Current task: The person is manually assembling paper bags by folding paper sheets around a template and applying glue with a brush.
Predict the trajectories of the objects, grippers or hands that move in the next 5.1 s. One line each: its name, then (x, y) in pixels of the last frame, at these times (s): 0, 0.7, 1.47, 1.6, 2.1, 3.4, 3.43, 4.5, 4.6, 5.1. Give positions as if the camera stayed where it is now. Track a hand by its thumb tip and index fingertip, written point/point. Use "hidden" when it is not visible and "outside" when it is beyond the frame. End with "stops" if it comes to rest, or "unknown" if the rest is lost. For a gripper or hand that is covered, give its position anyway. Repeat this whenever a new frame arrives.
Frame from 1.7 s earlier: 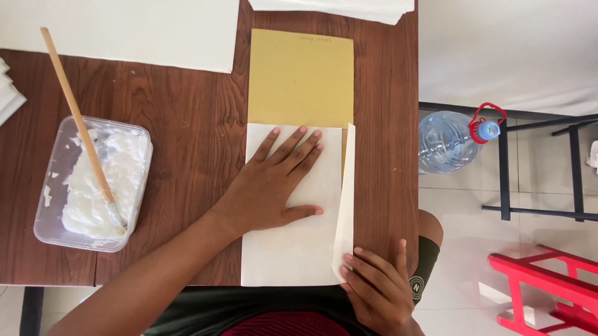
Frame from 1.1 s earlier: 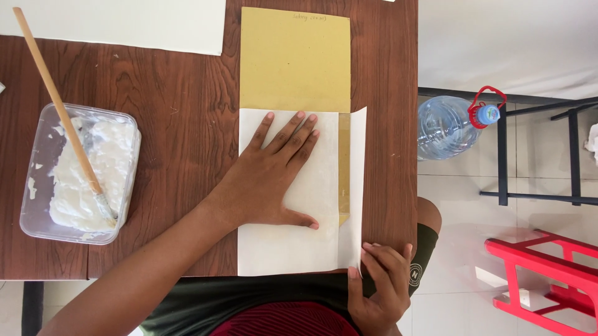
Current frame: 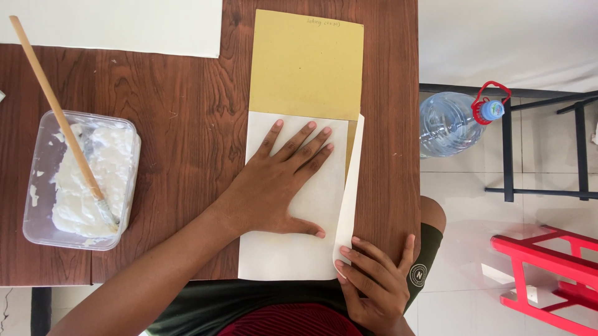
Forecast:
yellow cardboard template: (306, 67) (303, 79) stops
left hand: (326, 239)/(333, 145) (328, 234)/(334, 143) (328, 238)/(331, 143) (328, 238)/(332, 143) (328, 241)/(329, 139) (328, 212)/(331, 141) (325, 202)/(331, 140) (320, 127)/(333, 123) (319, 126)/(333, 122) (325, 132)/(337, 123)
right hand: (344, 266)/(336, 267) (349, 267)/(334, 265) (337, 269)/(329, 268) (338, 277)/(325, 273) (365, 283)/(350, 263) (349, 176)/(336, 150) (349, 175)/(338, 153) (308, 296)/(333, 228) (304, 314)/(332, 243) outside/(325, 311)

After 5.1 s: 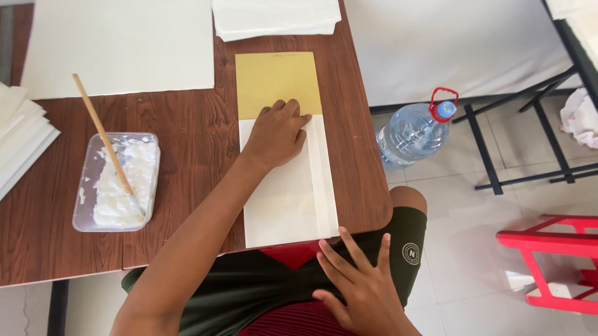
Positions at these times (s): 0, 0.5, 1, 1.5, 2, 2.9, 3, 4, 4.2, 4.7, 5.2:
left hand: (298, 126)/(307, 120) (282, 248)/(284, 209) (259, 233)/(283, 203) (263, 219)/(288, 191) (264, 216)/(276, 191) (282, 181)/(276, 193) (282, 178)/(276, 190) (270, 199)/(281, 171) (268, 194)/(281, 169) (264, 187)/(278, 166) (265, 187)/(278, 165)
right hand: (311, 292)/(317, 256) (342, 257)/(343, 247) (325, 239)/(324, 215) (324, 228)/(322, 198) (308, 208)/(305, 186) (306, 195)/(310, 202) (306, 193)/(313, 201) (293, 177)/(302, 177) (292, 179)/(301, 175) (301, 234)/(292, 206) (295, 273)/(290, 229)

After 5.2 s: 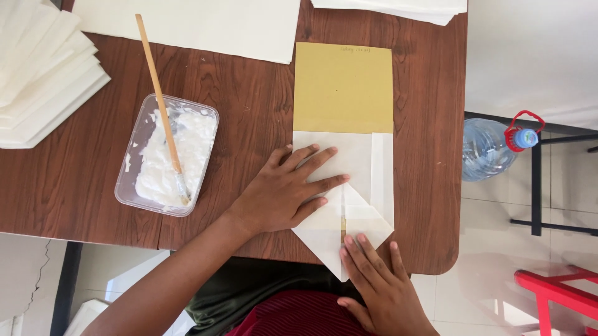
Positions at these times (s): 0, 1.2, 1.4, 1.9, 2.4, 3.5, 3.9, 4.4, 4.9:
white folded paper bag: (343, 198) (338, 191) (339, 188) (339, 190) (338, 184) (346, 187) (347, 187) (348, 187) (351, 190)
wooden glue brush: (163, 109) (177, 106) (161, 75) (116, 37) (173, 15) (457, 130) (467, 147) (470, 156) (501, 163)
left hand: (327, 200)/(346, 177) (332, 186)/(325, 189) (333, 198)/(332, 188) (323, 199)/(322, 194) (330, 197)/(324, 193) (323, 229)/(319, 205) (324, 228)/(320, 203) (325, 228)/(321, 203) (323, 243)/(363, 221)
right hand: (335, 298)/(341, 251) (129, 83)/(154, 87) (114, 36)/(137, 61) (61, 46)/(106, 56) outside/(161, 23) (466, 111)/(444, 133) (490, 127)/(461, 143) (472, 145)/(450, 155) (588, 136)/(536, 151)

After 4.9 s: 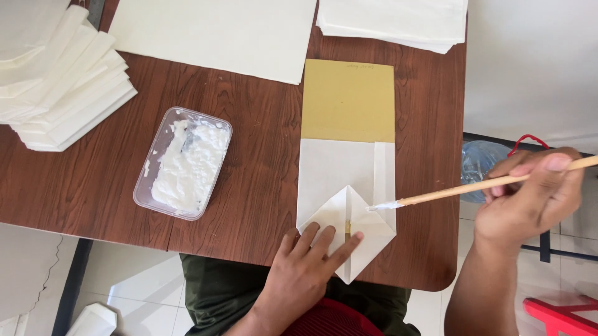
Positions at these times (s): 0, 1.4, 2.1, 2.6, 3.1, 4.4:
white folded paper bag: (348, 203) (350, 201) (342, 198) (341, 196) (339, 199) (335, 201)
wooden glue brush: (491, 183) (459, 176) (475, 326) outside outside outside
left hand: (319, 254)/(357, 234) (331, 259)/(339, 232) (305, 235)/(324, 220) (313, 228)/(325, 221) (311, 229)/(326, 222) (310, 232)/(325, 222)
right hand: (565, 160)/(522, 173) (473, 164)/(446, 177) outside outside outside outside

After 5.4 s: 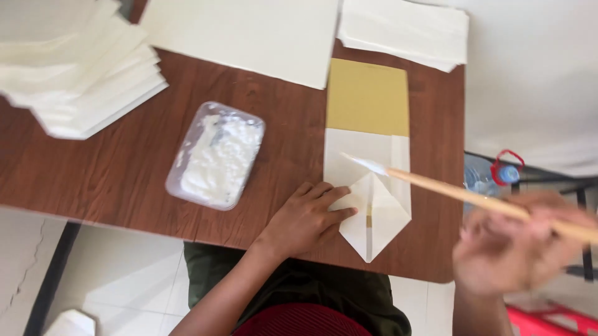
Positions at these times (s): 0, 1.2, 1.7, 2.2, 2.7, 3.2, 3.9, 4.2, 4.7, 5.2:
white folded paper bag: (368, 191) (352, 205) (352, 204) (353, 204) (355, 203) (355, 204) (358, 204) (355, 207) stops
wooden glue brush: (486, 202) (212, 122) stops
left hand: (340, 222)/(350, 213) (328, 195)/(328, 189) (329, 201)/(334, 201) (331, 204)/(336, 201) (329, 206)/(334, 206) (327, 212)/(335, 212) (336, 234)/(341, 217) (330, 242)/(338, 220) (327, 240)/(335, 217) (331, 244)/(343, 218)
right hand: (518, 226)/(528, 221) (273, 119)/(270, 91) (369, 218)/(369, 210) (370, 217)/(369, 215) (378, 220)/(373, 218) (378, 226)/(374, 220) (373, 244)/(363, 220) (368, 250)/(364, 224) (333, 290)/(334, 236) (342, 303)/(346, 239)

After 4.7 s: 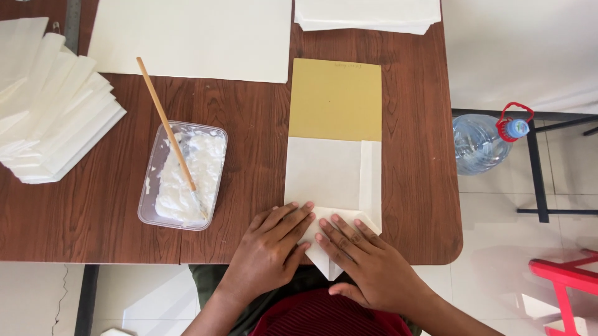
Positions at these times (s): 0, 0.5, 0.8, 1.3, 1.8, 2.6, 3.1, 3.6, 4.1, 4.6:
white folded paper bag: (333, 203) (336, 206) (338, 207) (330, 223) (309, 219) (311, 220) (328, 224) (348, 237) (326, 236) (333, 158)
yellow cardboard template: (335, 103) (335, 103) (335, 103) (335, 103) (335, 103) (335, 103) (335, 103) (332, 135) (322, 135) (301, 60)
wooden glue brush: (172, 138) (172, 138) (172, 138) (172, 138) (176, 134) (161, 124) (211, 93) (454, 30) (468, 67) (477, 73)
left hand: (309, 243)/(314, 217) (314, 246)/(323, 217) (322, 250)/(323, 217) (292, 241)/(292, 217) (287, 228)/(283, 230) (287, 246)/(290, 231) (315, 292)/(311, 246) (308, 270)/(302, 238) (293, 255)/(292, 241) (316, 181)/(301, 171)
right hand: (324, 292)/(317, 236) (332, 305)/(328, 239) (358, 265)/(356, 221) (259, 165)/(265, 161) (144, 106)/(150, 116) (134, 133)/(156, 125) (188, 81)/(210, 89) outside/(475, 16) (546, 45)/(493, 59) (559, 62)/(510, 69)

